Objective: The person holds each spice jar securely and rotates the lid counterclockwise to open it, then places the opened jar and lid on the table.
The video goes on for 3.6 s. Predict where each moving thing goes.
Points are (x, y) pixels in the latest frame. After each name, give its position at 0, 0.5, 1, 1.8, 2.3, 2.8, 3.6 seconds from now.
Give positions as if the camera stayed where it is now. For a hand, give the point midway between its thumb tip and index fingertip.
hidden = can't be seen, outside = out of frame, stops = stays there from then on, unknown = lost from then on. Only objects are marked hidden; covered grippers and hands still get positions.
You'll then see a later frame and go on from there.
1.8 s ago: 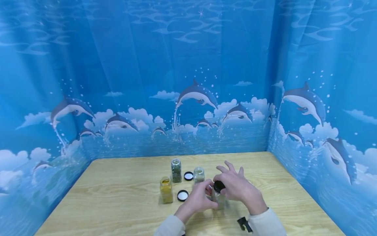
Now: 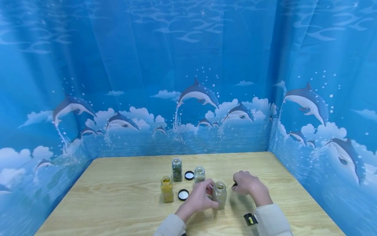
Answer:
black spice jar lid with white lining: (235, 186) (232, 191) (231, 194) (232, 196) stops
right hand: (234, 188) (232, 194) (229, 196) (231, 199) (230, 200) stops

